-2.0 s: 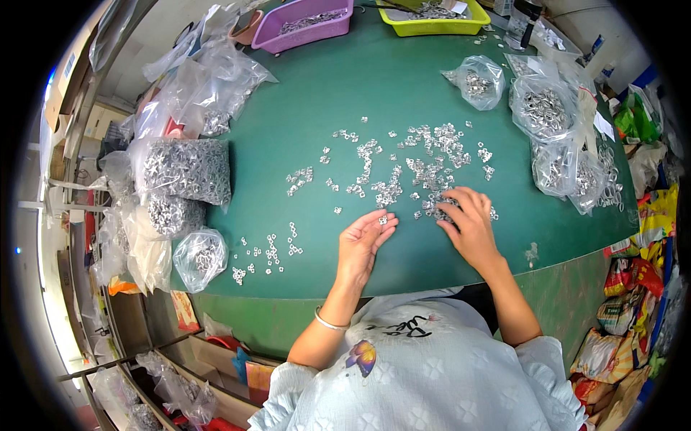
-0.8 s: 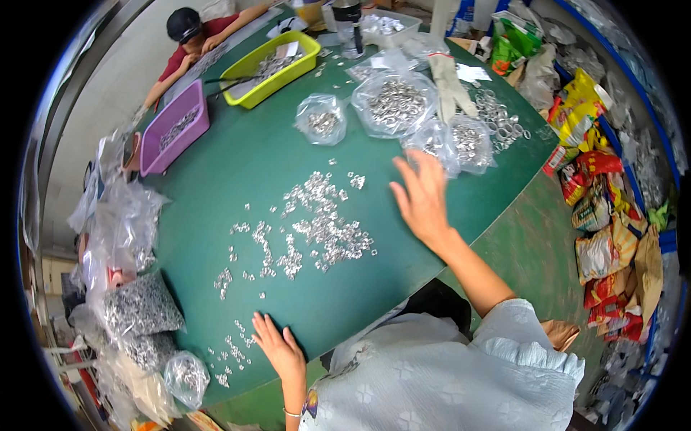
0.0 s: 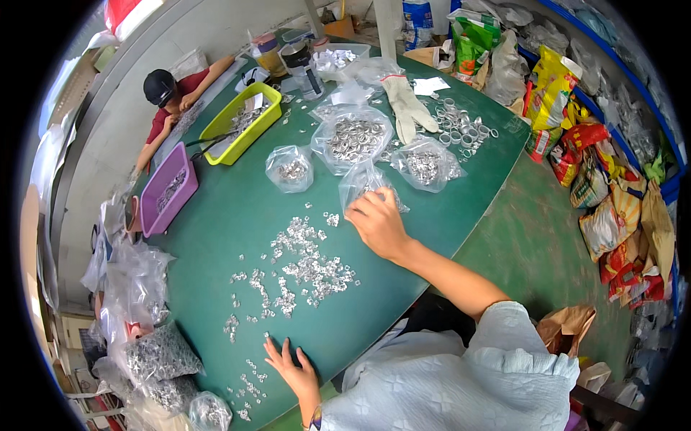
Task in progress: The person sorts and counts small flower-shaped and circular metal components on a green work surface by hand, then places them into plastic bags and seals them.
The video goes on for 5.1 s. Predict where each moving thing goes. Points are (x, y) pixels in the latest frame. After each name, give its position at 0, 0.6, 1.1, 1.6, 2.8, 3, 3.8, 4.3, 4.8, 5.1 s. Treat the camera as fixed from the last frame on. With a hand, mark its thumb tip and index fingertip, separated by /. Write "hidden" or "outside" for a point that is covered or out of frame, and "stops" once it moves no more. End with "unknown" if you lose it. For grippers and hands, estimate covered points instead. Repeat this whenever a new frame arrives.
small clear bag of metal rings: (368, 185) (363, 199) stops
small clear bag of silver metal pieces: (425, 165) (431, 164) (457, 167) (468, 168) stops
small handful of loose metal pieces: hidden hidden (394, 159) (394, 158) (427, 233) (429, 265) (446, 296) (447, 318) (442, 321) (369, 290)
left hand: (296, 352)/(286, 340) (321, 326)/(311, 311) (416, 243)/(418, 220) (425, 259)/(428, 238) (431, 268)/(451, 259) (427, 266)/(448, 256) (449, 283)/(460, 279) (454, 308)/(464, 298) (451, 307)/(461, 300) (371, 267)/(383, 255)
right hand: (351, 222)/(349, 216) (453, 158)/(448, 145) (485, 160)/(481, 133) (394, 167)/(396, 148) (433, 241)/(420, 231) (442, 280)/(428, 268) (469, 241)/(466, 229) (458, 244)/(453, 228) (448, 275)/(444, 260) (464, 246)/(459, 239)

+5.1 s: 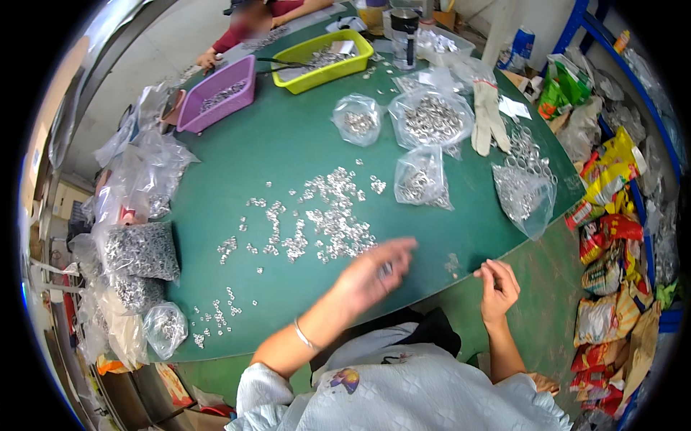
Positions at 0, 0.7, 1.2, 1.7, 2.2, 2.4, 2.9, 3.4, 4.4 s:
small handful of loose metal pieces: (385, 269) (358, 128) hidden hidden hidden hidden hidden hidden hidden
left hand: (397, 247)/(412, 241) (353, 121)/(343, 111) (423, 282)/(433, 245) (345, 254)/(349, 229) (358, 271)/(357, 242) (341, 267)/(340, 242) (339, 278)/(357, 269) (345, 286)/(356, 273) (323, 290)/(327, 276)
right hand: (486, 269)/(486, 260) (477, 236)/(487, 223) (467, 251)/(415, 229) (380, 233)/(374, 206) (374, 219)/(365, 201) (390, 197)/(380, 180) (359, 265)/(356, 259) (369, 205)/(370, 203) (340, 219)/(336, 209)

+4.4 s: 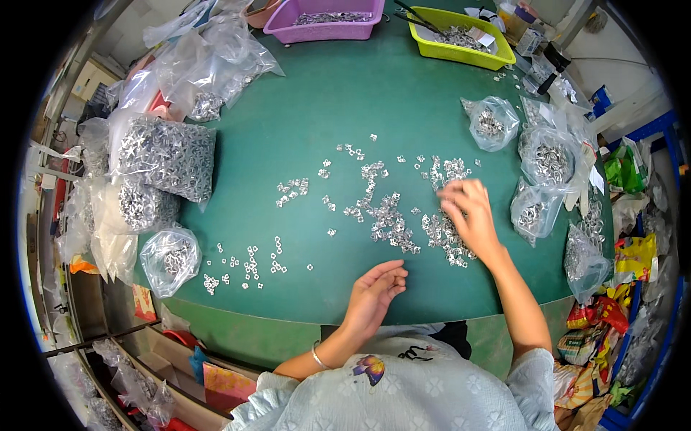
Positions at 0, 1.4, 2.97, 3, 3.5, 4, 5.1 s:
small pile of circular metal components: (245, 266) (245, 266) (248, 266) (250, 265) (250, 259) (273, 264) (264, 272)
large pile of flower-shaped metal components: (416, 209) (400, 206) (395, 214) (395, 214) (395, 214) (395, 214) (404, 207)
left hand: (394, 276)/(401, 262) (344, 242)/(353, 227) (237, 284)/(224, 272) (234, 283)/(219, 274) (236, 254)/(225, 239) (281, 267)/(256, 246) (361, 217)/(368, 195)
right hand: (438, 209)/(438, 197) (351, 188)/(353, 186) (314, 286)/(301, 239) (307, 284)/(296, 237) (256, 245)/(244, 227) (312, 259)/(294, 242) (420, 233)/(417, 203)

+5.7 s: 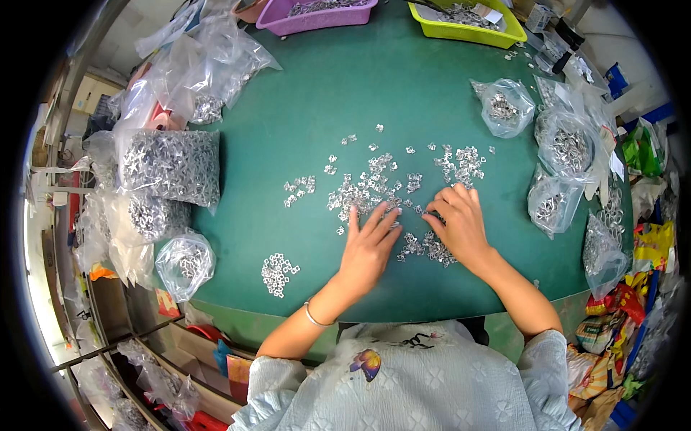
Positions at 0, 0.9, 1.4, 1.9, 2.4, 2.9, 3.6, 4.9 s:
large pile of flower-shaped metal components: (399, 199) (397, 198) (405, 200) (414, 200) (412, 203) (409, 205) (405, 211) (400, 212)
left hand: (388, 242)/(399, 227) (290, 269)/(297, 253) (358, 241)/(360, 212) (373, 225)/(378, 198) (377, 244)/(385, 216) (388, 262)/(402, 236) (359, 265)/(372, 237) (352, 261)/(358, 239)
right hand: (428, 217)/(432, 211) (461, 228)/(465, 214) (455, 236)/(457, 200) (471, 223)/(466, 197) (488, 224)/(488, 216) (476, 229)/(478, 221) (478, 220)/(477, 212) (485, 163)/(490, 161)

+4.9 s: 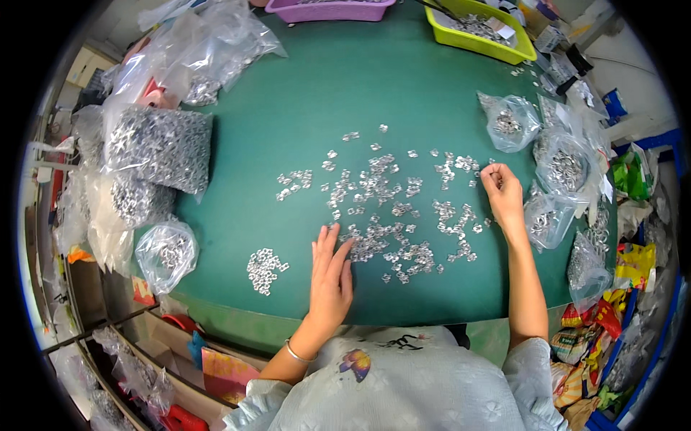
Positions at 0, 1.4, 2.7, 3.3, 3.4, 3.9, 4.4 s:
large pile of flower-shaped metal components: (396, 215) (394, 213) (399, 210) (403, 210) (402, 211) (410, 211) (410, 212)
left hand: (344, 262)/(352, 240) (353, 217)/(350, 210) (328, 249)/(332, 221) (372, 229)/(375, 198) (369, 215)/(371, 182) (391, 268)/(401, 237) (387, 276)/(392, 244)
right hand: (483, 175)/(488, 173) (410, 219)/(403, 223) (431, 236)/(437, 201) (437, 228)/(442, 195) (445, 230)/(454, 196) (445, 273)/(450, 237) (464, 261)/(478, 230)

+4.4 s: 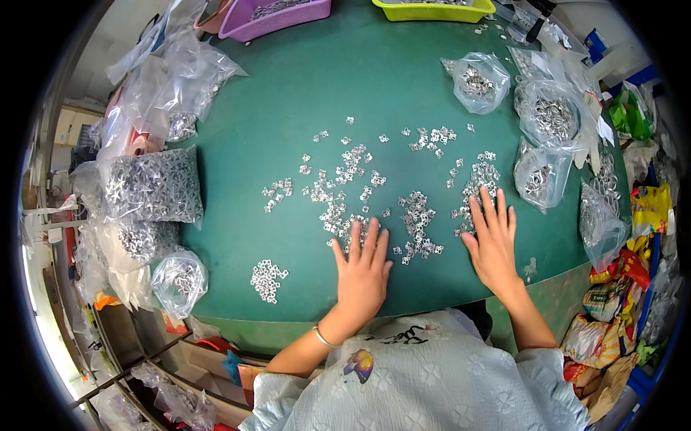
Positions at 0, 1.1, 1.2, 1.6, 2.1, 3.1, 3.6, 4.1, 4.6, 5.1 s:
large pile of flower-shaped metal components: (397, 197) (402, 199) (393, 198) (393, 199) (405, 222) (407, 224) (413, 217) (410, 219) (403, 230) (403, 233)
left hand: (386, 265)/(384, 233) (329, 190)/(313, 167) (340, 195)/(330, 171) (345, 186)/(333, 162) (370, 205)/(376, 179) (405, 258)/(384, 204) (398, 240)/(404, 213) (394, 230)/(394, 208) (380, 256)/(384, 242) (390, 203)/(387, 193)
right hand: (464, 237)/(471, 202) (453, 185)/(469, 152) (436, 197)/(444, 159) (411, 175)/(404, 149) (419, 193)/(401, 183) (426, 258)/(418, 199) (435, 220)/(433, 197) (426, 221)/(426, 198) (445, 242)/(438, 232) (419, 223)/(412, 205)

